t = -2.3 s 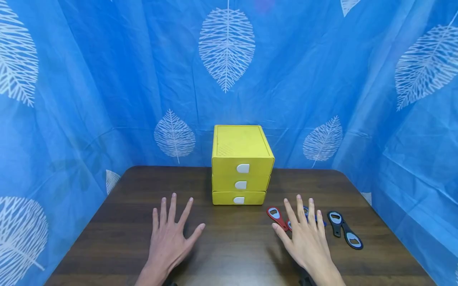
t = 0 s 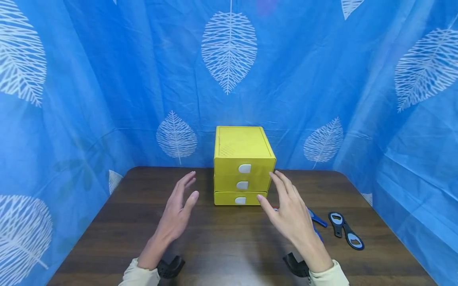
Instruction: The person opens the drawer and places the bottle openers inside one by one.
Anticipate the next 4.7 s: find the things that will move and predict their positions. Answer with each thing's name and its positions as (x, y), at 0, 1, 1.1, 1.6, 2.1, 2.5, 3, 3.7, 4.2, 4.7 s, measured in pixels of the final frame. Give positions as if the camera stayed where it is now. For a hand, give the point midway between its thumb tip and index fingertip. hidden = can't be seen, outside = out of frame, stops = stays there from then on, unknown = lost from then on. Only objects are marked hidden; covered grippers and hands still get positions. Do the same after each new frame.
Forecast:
left hand: (197, 182) (206, 167) (207, 166) (210, 157) (214, 147) (218, 145) (223, 144) (227, 147) (227, 148) unknown
right hand: (267, 185) (260, 175) (259, 174) (254, 173) (250, 171) stops

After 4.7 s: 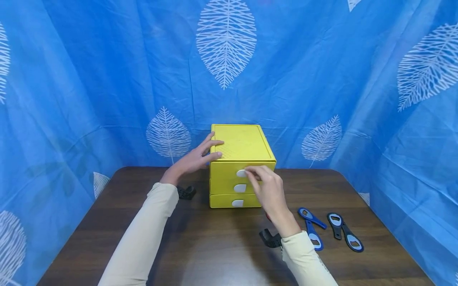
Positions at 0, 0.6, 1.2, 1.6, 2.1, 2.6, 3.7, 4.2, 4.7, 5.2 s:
yellow plastic drawer with white handle: (242, 172) (242, 175) (243, 178) (243, 179) (244, 184) (244, 187) (250, 199) (251, 204) (250, 208) (249, 214)
right hand: (247, 172) (248, 175) (249, 179) (250, 181) (250, 186) (251, 190) (259, 203) (260, 210) (259, 217) (258, 223)

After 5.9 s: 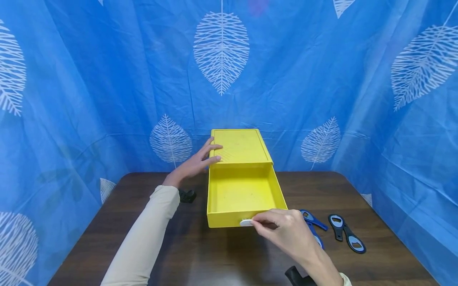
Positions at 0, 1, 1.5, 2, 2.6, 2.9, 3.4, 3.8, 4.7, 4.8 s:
red bottle opener: (276, 225) (276, 225) (276, 225) (276, 225) (276, 225) hidden hidden hidden (287, 194) (287, 193)
right hand: (254, 225) (278, 211) (290, 191) (282, 197) unknown

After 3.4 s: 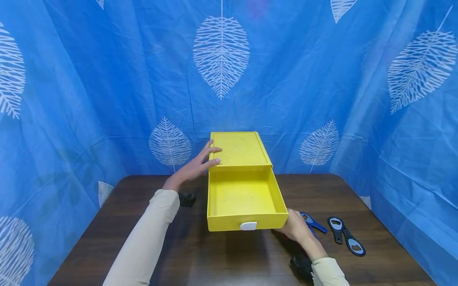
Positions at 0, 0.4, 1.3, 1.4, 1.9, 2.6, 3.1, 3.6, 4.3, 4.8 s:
red bottle opener: hidden hidden (288, 197) (289, 196) (291, 190) (282, 184) (275, 182) (269, 180) (263, 179) (257, 197)
right hand: (276, 224) (279, 221) (289, 192) (290, 190) (293, 182) (283, 178) (275, 177) (268, 176) (263, 176) (264, 175)

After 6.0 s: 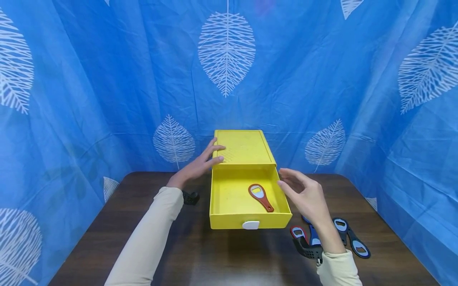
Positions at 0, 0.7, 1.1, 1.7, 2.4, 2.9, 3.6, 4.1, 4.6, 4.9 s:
right hand: (282, 178) (288, 183) (290, 188) (293, 198) (297, 212) (295, 222) (294, 232) stops

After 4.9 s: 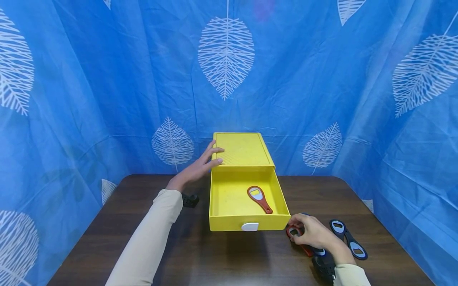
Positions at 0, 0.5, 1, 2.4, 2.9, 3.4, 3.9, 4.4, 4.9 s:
red bottle opener: (298, 240) (298, 234) (297, 234) (303, 210) (303, 203) (301, 197) (293, 192) (283, 186) (278, 184)
right hand: (292, 235) (290, 230) (289, 228) (298, 204) (298, 198) (297, 192) (288, 184) (278, 180) (271, 178)

